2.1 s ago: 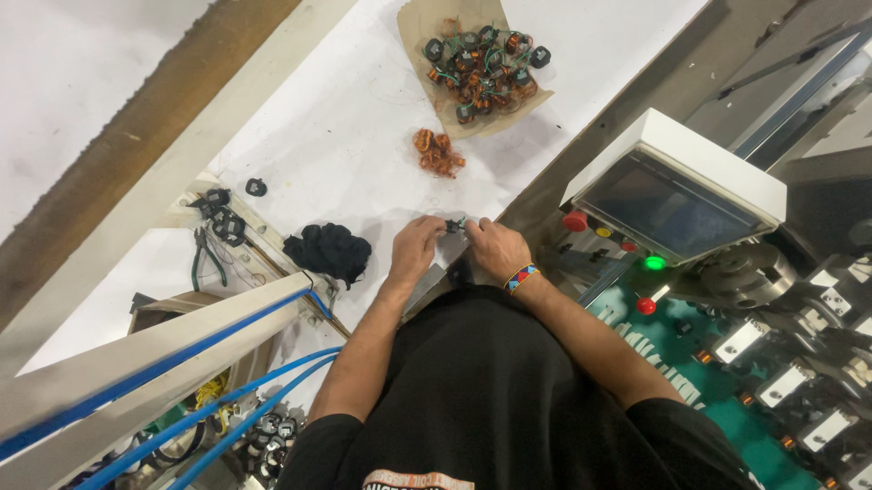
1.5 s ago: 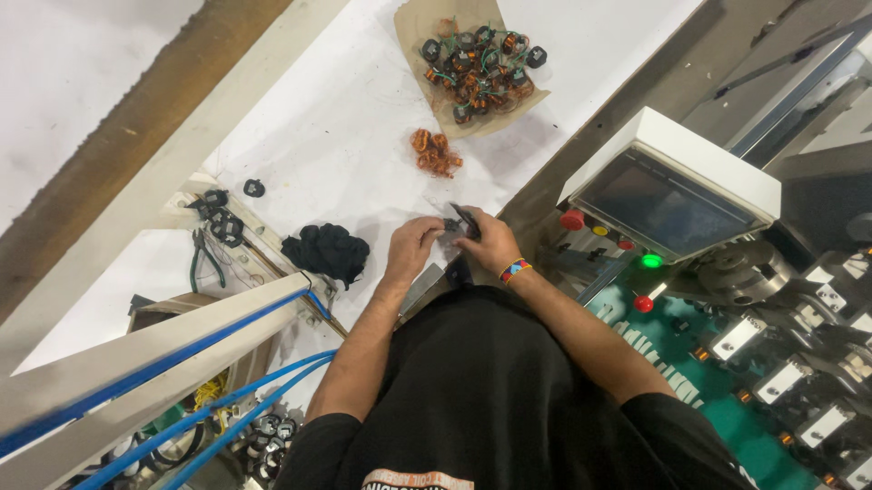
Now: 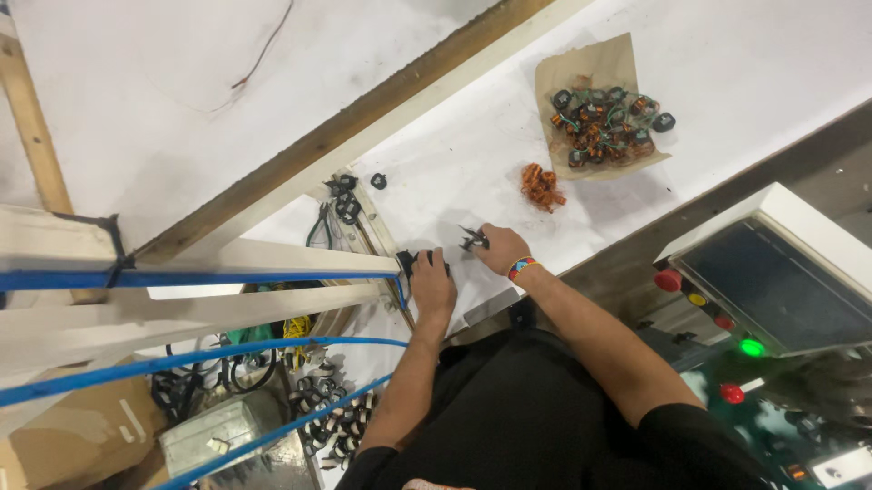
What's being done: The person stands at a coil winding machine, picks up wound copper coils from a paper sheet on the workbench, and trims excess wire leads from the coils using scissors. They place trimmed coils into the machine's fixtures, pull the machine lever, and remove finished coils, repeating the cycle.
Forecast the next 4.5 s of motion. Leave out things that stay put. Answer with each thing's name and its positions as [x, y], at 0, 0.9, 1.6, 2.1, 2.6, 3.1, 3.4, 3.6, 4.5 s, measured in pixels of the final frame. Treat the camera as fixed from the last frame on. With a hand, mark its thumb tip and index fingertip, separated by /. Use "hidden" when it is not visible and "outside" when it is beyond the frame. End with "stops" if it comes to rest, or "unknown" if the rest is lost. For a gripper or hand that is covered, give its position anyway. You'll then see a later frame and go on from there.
black bobbin with wire lead: [469, 245] [420, 210] hidden hidden hidden hidden hidden hidden hidden
black utility knife: [473, 234] [540, 282] [534, 227] stops
black cloth: [420, 261] [459, 260] hidden hidden hidden hidden hidden hidden hidden
left hand: [448, 267]/[440, 244] [488, 254]/[457, 228] unknown
right hand: [468, 245]/[477, 235] [556, 298]/[553, 270] outside outside outside outside outside outside outside

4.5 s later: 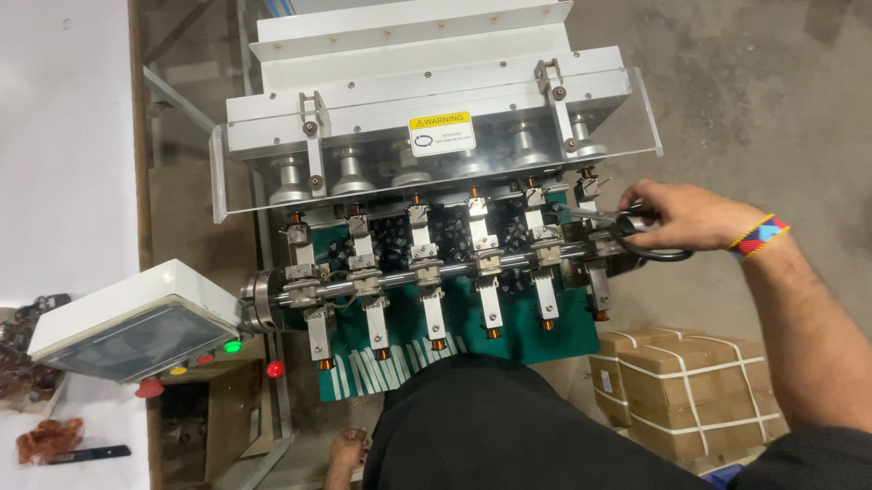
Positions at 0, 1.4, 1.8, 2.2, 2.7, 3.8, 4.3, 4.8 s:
scissors: [624, 227] [390, 263] [324, 264] [410, 377] hidden hidden hidden hidden
left hand: [372, 413]/[376, 428] [319, 419]/[322, 434] [293, 419]/[293, 441] [302, 403]/[310, 404] [389, 246]/[387, 226] [507, 219]/[501, 210] [529, 221]/[522, 218] [601, 340]/[592, 338]
right hand: [623, 243]/[621, 211] [403, 278]/[401, 242] [337, 284]/[337, 246] [413, 390]/[407, 362] [489, 282]/[490, 261] [579, 375]/[574, 366] [604, 391]/[598, 381] [629, 344]/[617, 331]

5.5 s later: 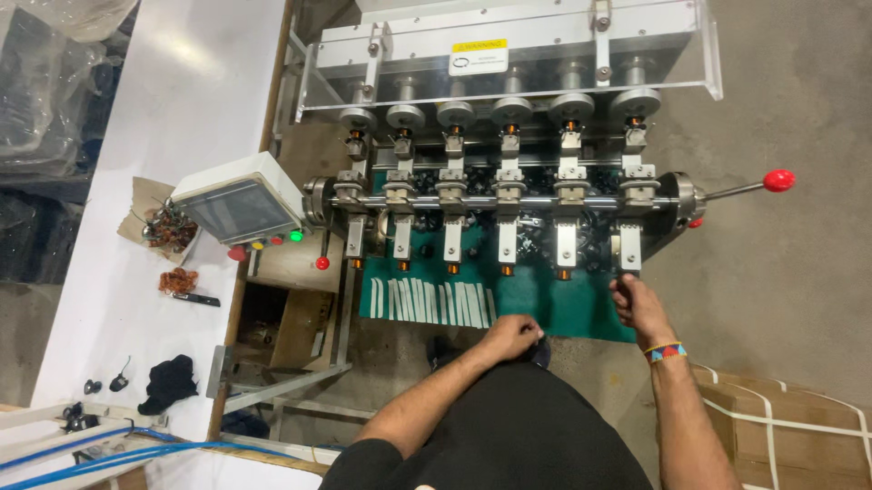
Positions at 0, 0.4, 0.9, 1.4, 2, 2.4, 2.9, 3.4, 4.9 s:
wound copper coil: [627, 279] [484, 344] [429, 306] [448, 306] [442, 315] [432, 303] [411, 305] [392, 299] hidden
white tape strip: hidden hidden hidden hidden [486, 296] [434, 289] [416, 318] [394, 311] hidden
left hand: [552, 328]/[551, 326] [466, 352]/[480, 330] [420, 316]/[427, 294] [443, 314]/[450, 295] [446, 314]/[441, 296] [435, 313]/[431, 283] [408, 313]/[417, 295] [388, 305]/[396, 288] [494, 335]/[488, 321]
right hand: [621, 269]/[606, 283] [490, 328]/[486, 354] [429, 340]/[429, 341] [436, 326]/[440, 328] [476, 279]/[475, 273] [439, 312]/[437, 298] [424, 338]/[428, 341] [397, 327]/[401, 333] [552, 289]/[549, 281]

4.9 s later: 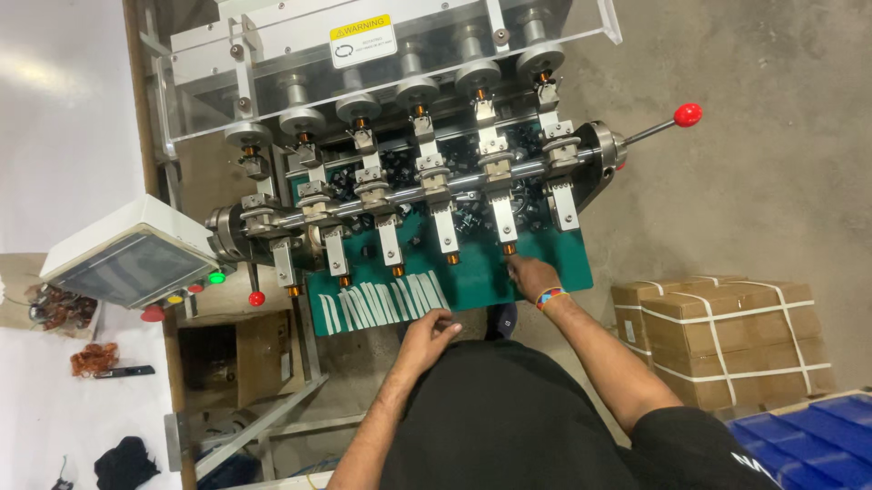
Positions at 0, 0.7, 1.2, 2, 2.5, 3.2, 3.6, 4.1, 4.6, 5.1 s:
wound copper coil: [510, 249] [419, 335] [363, 322] [426, 328] [395, 309] [366, 325] [370, 325] [397, 300] [399, 302] [362, 323]
white tape strip: hidden hidden hidden hidden [432, 290] [432, 290] [427, 288] [429, 307] [414, 308] [381, 307]
left hand: [460, 324]/[451, 311] [400, 346]/[409, 326] [357, 339]/[359, 313] [422, 328]/[428, 309] [405, 311]/[397, 292] [372, 331]/[374, 311] [377, 334]/[375, 314] [408, 314]/[400, 281] [388, 310]/[392, 290] [369, 307]/[392, 302]
right hand: [505, 263]/[501, 255] [436, 316]/[425, 339] [372, 325]/[354, 321] [438, 313]/[437, 315] [420, 311]/[421, 302] [401, 292]/[403, 273] [402, 281]/[403, 278] [416, 304]/[414, 286] [416, 322]/[421, 321] [372, 329]/[379, 323]

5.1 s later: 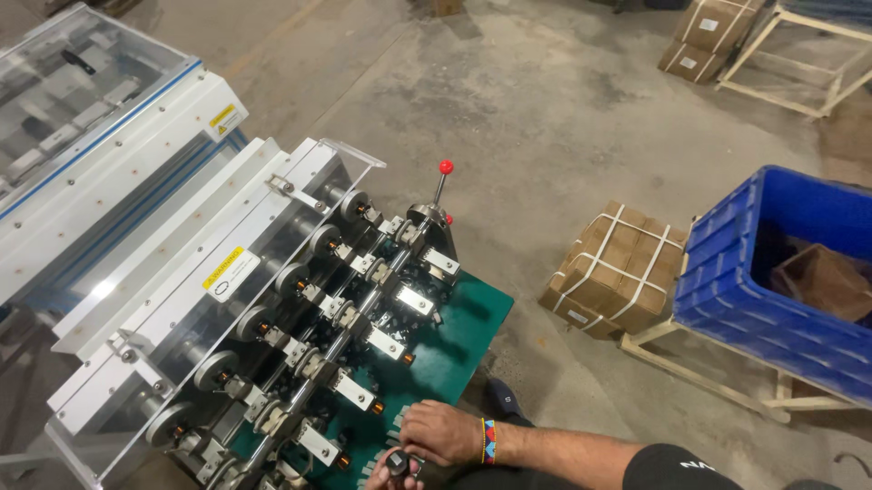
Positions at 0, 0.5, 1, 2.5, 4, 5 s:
wound copper coil: [396, 461] [414, 430] [451, 396] [447, 321] stops
wound copper coil: [407, 358] [407, 358] [407, 358] [397, 427] [414, 415] [397, 438]
white tape strip: [401, 456] [418, 430] [451, 397] hidden hidden hidden
left hand: [391, 459]/[405, 436] [427, 437]/[407, 412] [449, 390]/[447, 393] [408, 430]/[389, 414] [422, 418]/[406, 411] [406, 445]/[388, 432]
right hand: [408, 450]/[409, 440] [426, 421]/[427, 413] [457, 380]/[450, 374] [437, 438]/[437, 444] [446, 430]/[454, 437] [419, 441]/[406, 431]

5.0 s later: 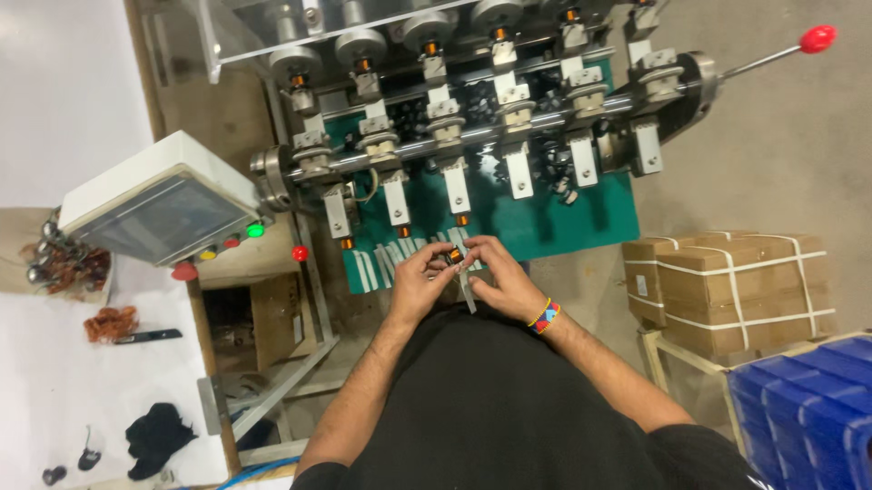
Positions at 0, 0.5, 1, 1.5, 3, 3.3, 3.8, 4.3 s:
wound copper coil: [454, 256] [490, 248] [479, 271] [445, 275] [582, 219] hidden hidden hidden
wound copper coil: [462, 220] [462, 220] [462, 220] [462, 220] [462, 220] [462, 220] [459, 223] [477, 262]
white tape strip: [466, 287] [505, 267] [482, 265] [451, 273] hidden hidden hidden hidden
left hand: [456, 267]/[450, 244] [498, 259]/[499, 238] [465, 269]/[477, 261] [451, 285]/[442, 248] [480, 216]/[462, 212] [450, 208]/[444, 208] [458, 251]/[456, 247] [467, 278]/[476, 250]
right hand: [471, 278]/[469, 261] [515, 277]/[512, 276] [491, 260]/[496, 248] [458, 269]/[459, 264] [566, 216]/[571, 206] [526, 221]/[524, 208] [455, 206]/[444, 224] [483, 246]/[490, 278]

